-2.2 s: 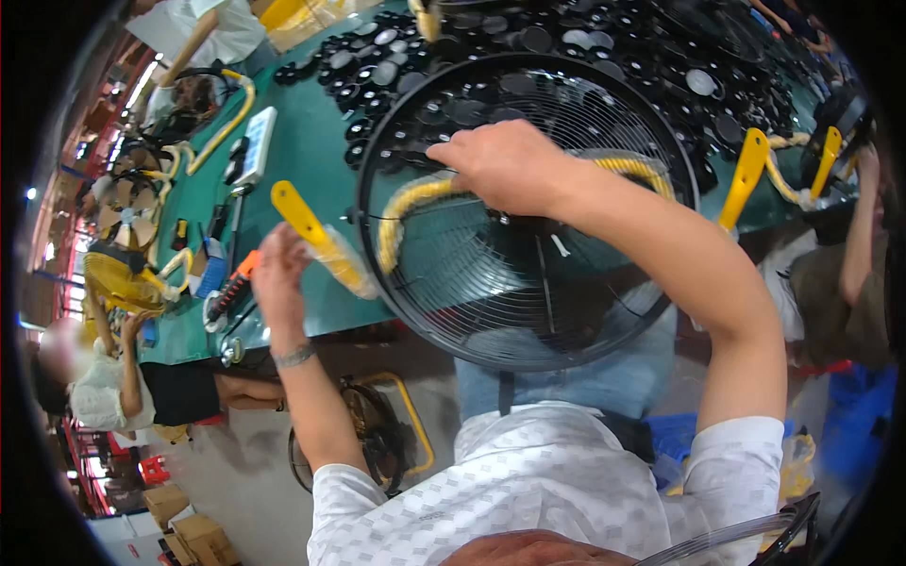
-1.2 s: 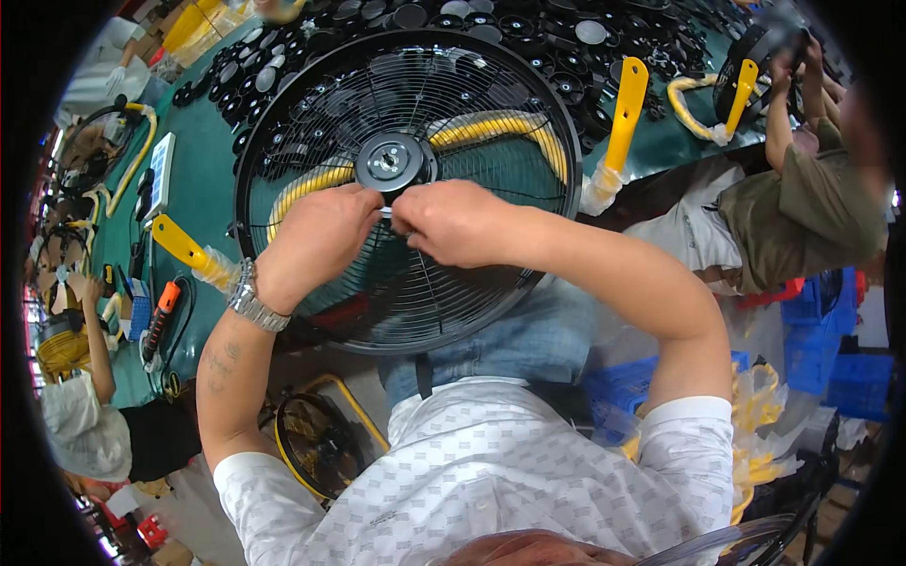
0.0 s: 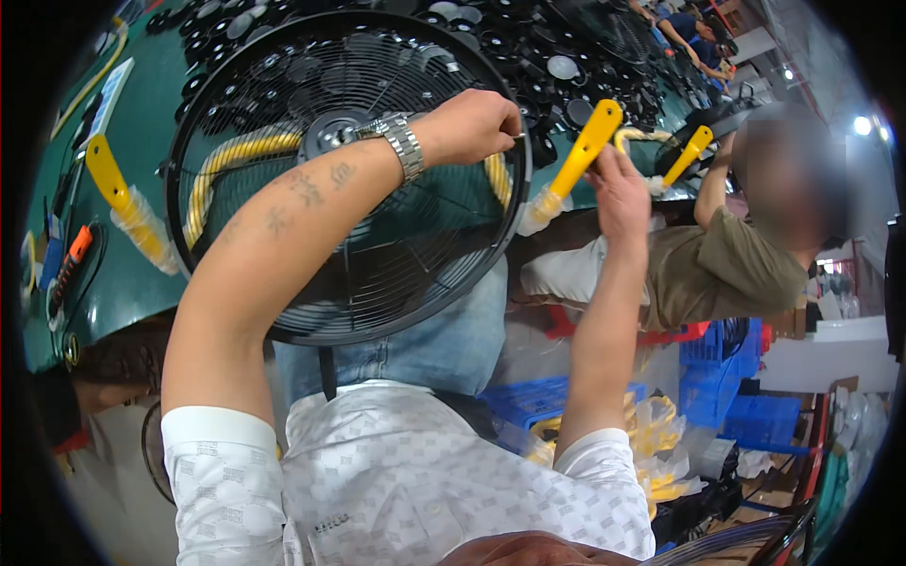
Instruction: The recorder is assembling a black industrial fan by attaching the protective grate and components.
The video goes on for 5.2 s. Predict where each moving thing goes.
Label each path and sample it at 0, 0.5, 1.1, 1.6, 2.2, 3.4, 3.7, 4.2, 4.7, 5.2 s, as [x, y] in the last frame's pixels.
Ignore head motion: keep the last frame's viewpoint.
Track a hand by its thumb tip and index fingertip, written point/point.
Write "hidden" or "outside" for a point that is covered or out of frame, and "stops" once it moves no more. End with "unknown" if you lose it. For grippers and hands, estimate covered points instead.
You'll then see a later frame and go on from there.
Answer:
small silver bolt: [520, 136] [525, 138] [515, 134] [514, 132] hidden hidden hidden hidden [535, 144] [539, 127]
left hand: [503, 141]/[506, 130] [502, 142]/[506, 137] [499, 136]/[502, 128] [500, 138]/[501, 137] [493, 139]/[498, 131] [506, 139]/[531, 123] [491, 147]/[520, 130] [504, 139]/[519, 132] [503, 139]/[516, 133] [506, 131]/[524, 120]
right hand: [605, 150]/[594, 141] [536, 146]/[527, 136] [530, 137]/[518, 131] [529, 136]/[516, 130] [523, 140]/[512, 133] [518, 143]/[516, 138] [517, 143]/[515, 136] [519, 148]/[517, 141] [547, 138]/[539, 133] [531, 145]/[527, 127]

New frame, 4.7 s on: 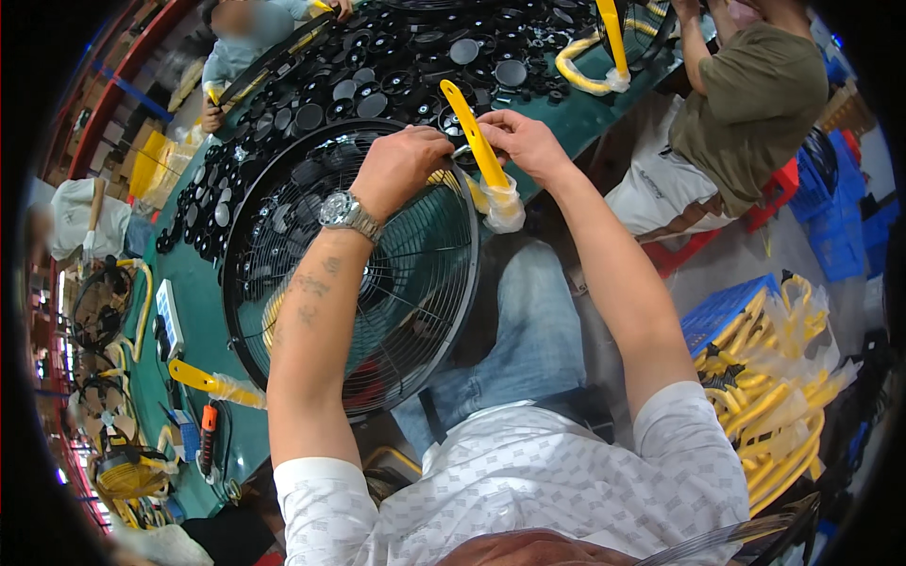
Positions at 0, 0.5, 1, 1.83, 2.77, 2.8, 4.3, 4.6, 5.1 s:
black round fan grate with motor: [351, 269] [352, 271] [351, 267] [332, 269] [342, 270] [341, 270] [268, 274] [267, 281] [285, 268]
small silver bolt: [462, 150] [454, 133] hidden hidden hidden hidden hidden hidden hidden
left hand: [440, 164]/[446, 151] [438, 157]/[442, 136] [443, 156]/[450, 127] [397, 279]/[387, 247] [232, 321]/[227, 315] [232, 321]/[228, 315] [183, 338]/[168, 317] [182, 341]/[165, 315] [293, 144]/[287, 76]
right hand: [476, 131]/[473, 129] [467, 148]/[458, 135] [452, 155]/[451, 156] [547, 238]/[538, 224] [461, 313]/[467, 260] [461, 312]/[466, 260] [510, 217]/[450, 179] [484, 249]/[432, 204] [445, 286]/[442, 207]

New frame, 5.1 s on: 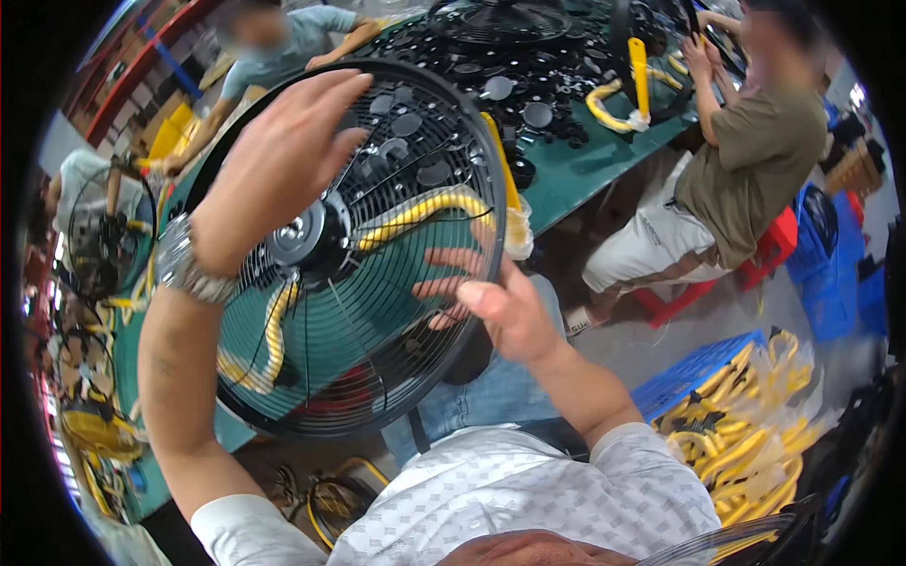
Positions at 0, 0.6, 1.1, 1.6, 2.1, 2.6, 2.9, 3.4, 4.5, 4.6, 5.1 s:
black round fan grate with motor: [323, 243] [334, 228] [342, 234] [335, 242] [337, 249] [343, 244] [337, 255] [340, 255] [367, 233] [365, 239] [341, 255]
yellow tubular fan stand: [371, 238] [371, 238] [374, 229] [372, 228] [370, 233] [376, 231] [371, 224] [299, 276] [348, 249] [346, 250] [310, 273]
small silver bolt: hidden [479, 99] [478, 101] [477, 111] [481, 118] hidden hidden hidden hidden hidden hidden
left hand: [351, 136]/[359, 76] [446, 112]/[473, 89] [445, 120]/[468, 90] [437, 124]/[465, 98] [444, 132]/[471, 107] [446, 125]/[483, 99] [463, 126]/[494, 93] [155, 291]/[148, 282] [266, 277]/[251, 254] [280, 276]/[267, 252] [194, 286]/[185, 268]
right hand: [464, 286]/[466, 221] [503, 183]/[523, 149] [470, 137]/[478, 137] [475, 140]/[485, 141] [480, 139]/[486, 141] [470, 143]/[485, 146] [494, 145]/[487, 133] [519, 135]/[511, 123] [542, 137]/[542, 122] [541, 139]/[542, 123] [521, 145]/[521, 128]

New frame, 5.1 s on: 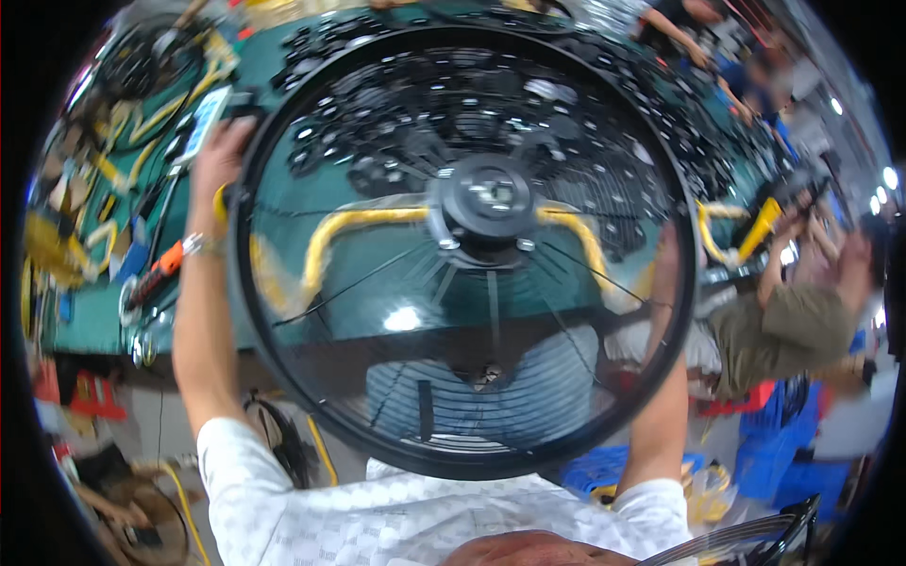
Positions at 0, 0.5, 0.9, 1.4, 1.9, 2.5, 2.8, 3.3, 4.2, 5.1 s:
black round fan grate with motor: [478, 224] [487, 226] [487, 226] [487, 226] [499, 225] [502, 219] [498, 218] [497, 214] [487, 211] [480, 217]
black round knob: [243, 102] [674, 79] [775, 212] [692, 210] [684, 198] [686, 196] [684, 196] [684, 195] [673, 186] [718, 221]
black round knob: [238, 115] [673, 84] [789, 250] [647, 247] [543, 349] stops
left hand: [246, 142]/[249, 117] [659, 114]/[649, 68] [758, 252]/[767, 209] [677, 207]/[652, 212] [699, 250]/[671, 224] [693, 255]/[679, 237] [691, 255]/[677, 236] [692, 256]/[678, 236] [685, 254]/[671, 234] [592, 346]/[603, 288]
right hand: [665, 227]/[674, 214] [699, 246]/[725, 223] [773, 240]/[794, 206] [713, 228]/[712, 193] [699, 224]/[705, 178] [719, 179]/[687, 175] [713, 201]/[683, 202] [707, 202]/[689, 171] [729, 194]/[683, 192] [779, 216]/[766, 194]

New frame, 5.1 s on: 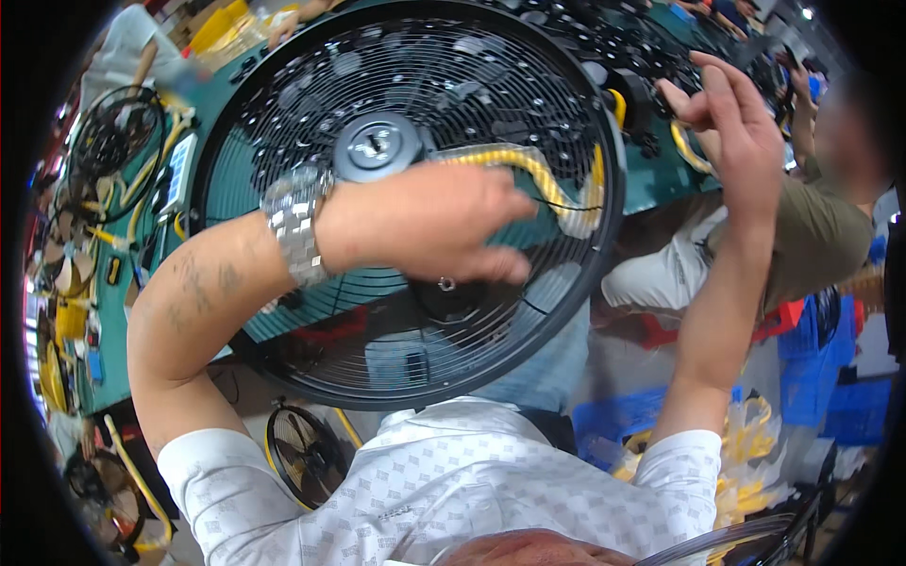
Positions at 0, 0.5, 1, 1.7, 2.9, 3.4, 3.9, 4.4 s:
black round knob: [447, 290] [247, 269] [143, 258] [175, 222] [188, 212] [188, 218] [198, 215] [178, 223]
left hand: [515, 269]/[523, 208] [422, 319]/[455, 264] [132, 263]/[136, 247] [176, 235]/[169, 200] [162, 213]/[172, 188] [161, 209]/[181, 185] [176, 225]/[181, 212] [171, 213]/[171, 196]
right hand: [705, 71]/[687, 57] [202, 70]/[180, 48] [219, 204]/[212, 185] stops

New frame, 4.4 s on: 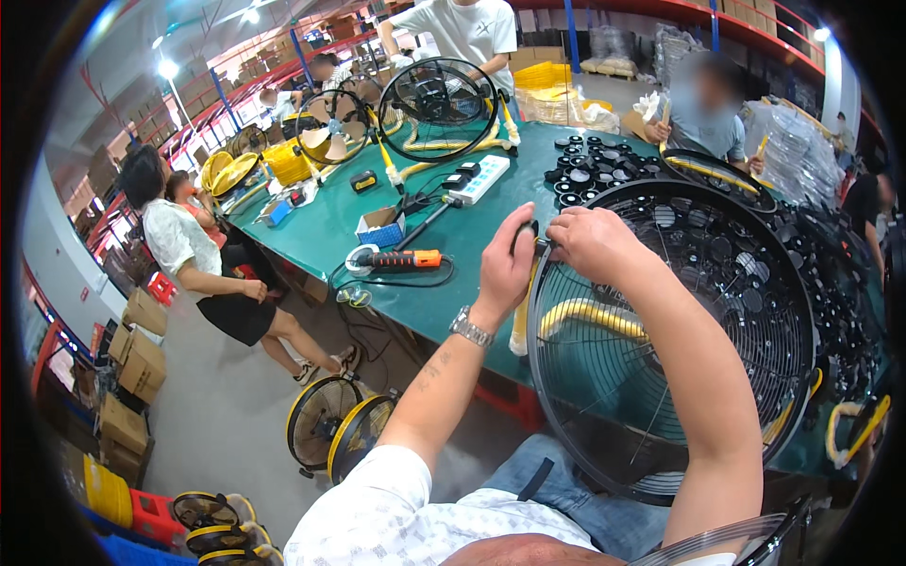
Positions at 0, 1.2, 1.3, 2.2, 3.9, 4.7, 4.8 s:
left hand: [530, 227]/[530, 213] [534, 219]/[536, 219] [529, 225]/[535, 216] [547, 213]/[533, 231] [522, 222]/[530, 211] [532, 216]/[528, 220] [530, 222]/[531, 219]
right hand: [555, 255]/[558, 238] [555, 254]/[560, 238] [558, 254]/[560, 233] [821, 376]/[823, 361] [839, 363]/[838, 347] [829, 372]/[827, 356] [829, 359]/[824, 354]

